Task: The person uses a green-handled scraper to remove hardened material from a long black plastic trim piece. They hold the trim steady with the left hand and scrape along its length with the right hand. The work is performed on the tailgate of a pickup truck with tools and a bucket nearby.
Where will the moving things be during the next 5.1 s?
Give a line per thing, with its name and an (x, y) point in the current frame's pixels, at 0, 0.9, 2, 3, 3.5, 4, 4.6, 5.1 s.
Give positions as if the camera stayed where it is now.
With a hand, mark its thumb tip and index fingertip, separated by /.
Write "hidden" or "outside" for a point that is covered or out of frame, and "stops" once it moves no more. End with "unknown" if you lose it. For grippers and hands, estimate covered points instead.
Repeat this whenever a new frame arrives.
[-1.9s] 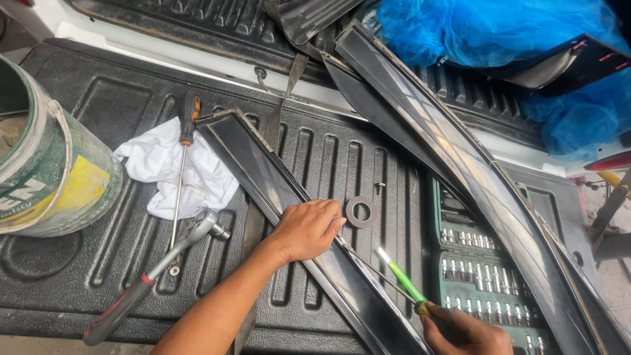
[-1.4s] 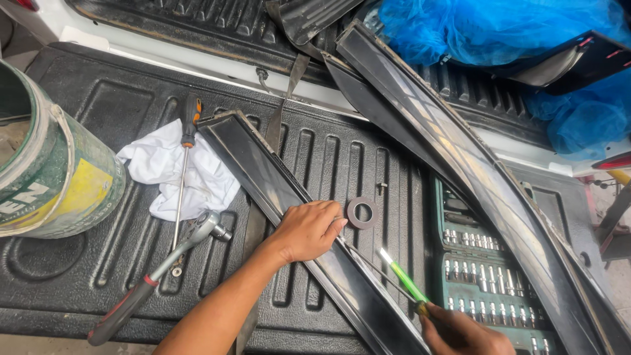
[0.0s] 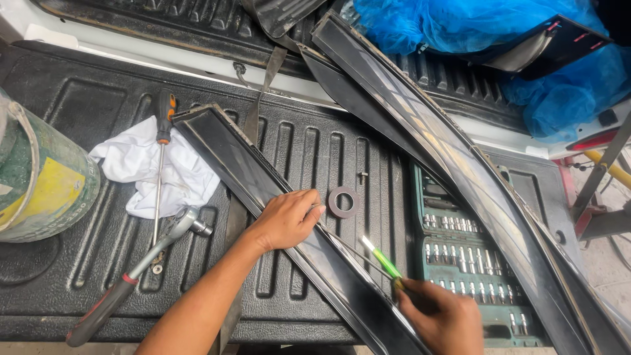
screwdriver with black and yellow handle: (391, 279) (383, 275) (386, 280) (390, 284) (384, 284) (384, 283) (402, 289) (394, 287)
left hand: (321, 208)/(311, 210) (321, 209)/(311, 210) (318, 209)/(309, 209) (315, 209)/(307, 209) (316, 210)/(309, 209) (318, 212)/(310, 212) (323, 209)/(309, 219) (337, 229)/(319, 215)
right hand: (398, 292)/(407, 281) (392, 293)/(399, 278) (390, 292)/(401, 279) (395, 297)/(403, 285) (388, 296)/(397, 283) (390, 298)/(400, 289) (408, 307)/(417, 291) (394, 309)/(408, 298)

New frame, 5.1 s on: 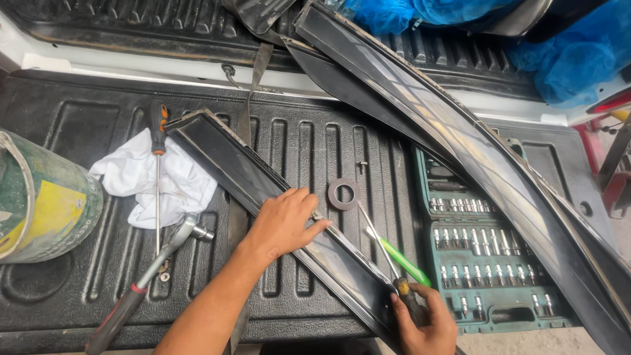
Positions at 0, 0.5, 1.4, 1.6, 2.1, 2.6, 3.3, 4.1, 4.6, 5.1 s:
long black plastic window visor trim: (317, 248) (317, 252) (310, 255) (309, 252) (302, 250) stops
screwdriver with black and yellow handle: (396, 276) (393, 287) (396, 293) (396, 281) (390, 274) (391, 270) (393, 277) (390, 276) (389, 270) (390, 279)
left hand: (329, 223)/(310, 210) (322, 219)/(316, 215) (319, 219)/(311, 217) (318, 214)/(313, 215) (307, 209)/(302, 207) (304, 207)/(299, 209) (303, 209)/(297, 210) (305, 208)/(301, 209) (306, 208)/(296, 213) (303, 209)/(293, 213)
right hand: (397, 298)/(412, 287) (393, 310)/(410, 297) (399, 308)/(413, 300) (402, 295)/(412, 280) (398, 287)/(408, 276) (405, 286)/(414, 278) (397, 291)/(408, 282) (398, 291)/(407, 279) (400, 286)/(413, 277) (396, 293)/(409, 281)

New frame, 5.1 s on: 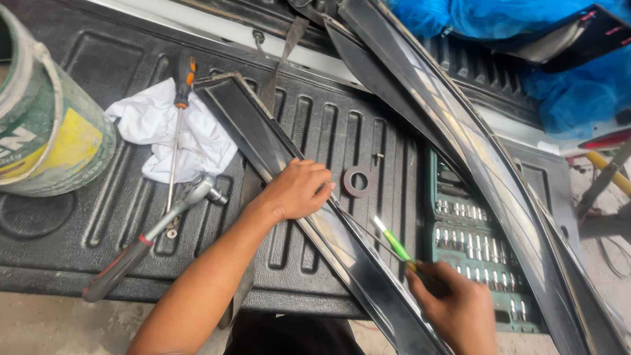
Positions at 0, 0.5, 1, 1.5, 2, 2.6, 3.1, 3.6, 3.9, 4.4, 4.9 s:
long black plastic window visor trim: (321, 225) (323, 225) (324, 224) (324, 218) (320, 218) (321, 218) (319, 217) (319, 217) (318, 213) stops
left hand: (331, 185)/(320, 187) (333, 185)/(319, 189) (334, 184)/(320, 188) (332, 179)/(318, 183) (328, 175)/(314, 179) (330, 171)/(316, 177) stops

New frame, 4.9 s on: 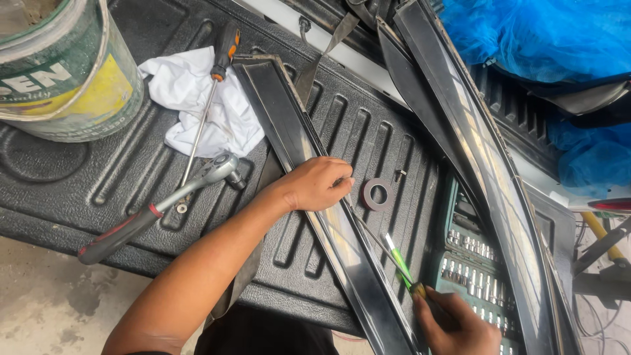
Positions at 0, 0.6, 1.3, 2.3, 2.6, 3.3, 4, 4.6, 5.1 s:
screwdriver with black and yellow handle: (410, 283) (415, 287) (414, 287) (406, 274) (418, 280) (419, 275) (421, 281) (410, 275) (467, 284)
left hand: (351, 181)/(334, 184) (351, 183)/(334, 186) (350, 187)/(334, 189) (355, 190)/(338, 191) (357, 187)/(338, 189) (358, 188)/(338, 188) (355, 187)/(336, 189) (357, 191)/(338, 194) (364, 186)/(346, 187)
right hand: (417, 297)/(425, 289) (417, 299)/(428, 290) (417, 303)/(427, 293) (418, 299)/(427, 291) (425, 297)/(434, 292) (428, 297)/(437, 290) (428, 297)/(434, 287) (419, 295)/(429, 292) (473, 299)/(475, 302)

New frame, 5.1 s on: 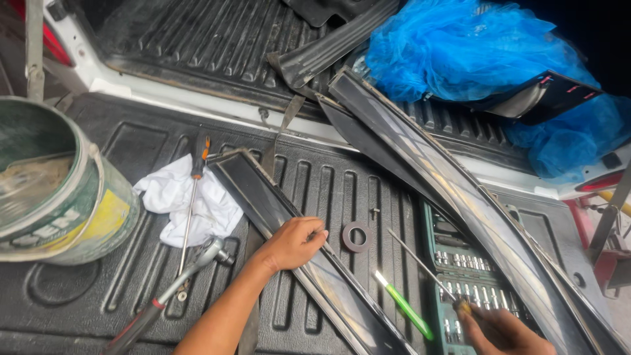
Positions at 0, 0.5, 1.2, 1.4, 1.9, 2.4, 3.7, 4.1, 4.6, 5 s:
long black plastic window visor trim: (317, 271) (328, 282) (335, 299) (328, 297) (338, 292) (337, 292) (344, 294) (339, 298) (334, 303) (343, 305)
screwdriver with black and yellow handle: (455, 299) (411, 306) (399, 317) (403, 317) (403, 319) (405, 319) (410, 318) outside outside outside
left hand: (325, 233)/(312, 238) (350, 238)/(323, 244) (348, 258)/(334, 259) (344, 251)/(330, 253) (349, 263)/(333, 260) (352, 264)/(335, 259) (355, 260)/(336, 261) (356, 266)/(345, 262) (349, 265)/(340, 262) (356, 266)/(343, 265)
right hand: (463, 312)/(468, 316) (407, 325)/(415, 314) (397, 330)/(411, 318) (400, 336)/(416, 326) (401, 339)/(414, 327) (402, 331)/(416, 320) (403, 332)/(422, 324) (393, 354)/(413, 345) outside outside

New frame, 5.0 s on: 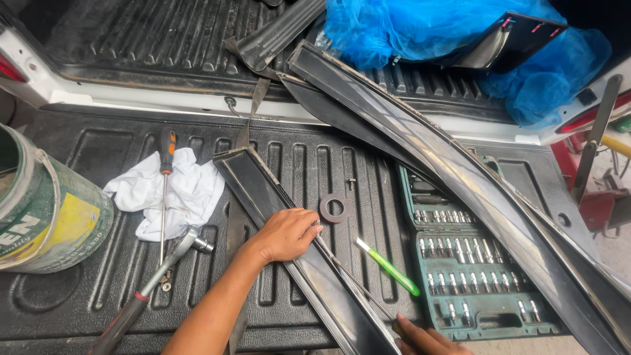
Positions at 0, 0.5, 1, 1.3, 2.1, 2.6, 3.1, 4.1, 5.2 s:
long black plastic window visor trim: (312, 265) (315, 261) (306, 253) (301, 255) (303, 260) (300, 260) (296, 259) (304, 257) (308, 262)
screwdriver with black and yellow handle: (390, 319) (402, 320) (422, 309) (397, 311) (404, 317) (400, 314) (393, 319) (396, 312) (401, 305)
left hand: (319, 228)/(309, 229) (324, 224)/(315, 224) (314, 214)/(307, 215) (311, 217)/(303, 218) (312, 222)/(306, 223) (308, 220)/(304, 222) (305, 219)/(299, 221) (310, 219)/(303, 222) (314, 223)/(307, 224)
right hand: (401, 343)/(401, 316) (409, 340)/(404, 312) (428, 332)/(424, 308) (408, 330)/(404, 310) (408, 322)/(407, 306) (403, 321)/(398, 308) (386, 315)/(385, 299) (392, 318)/(393, 298) (411, 322)/(411, 305)

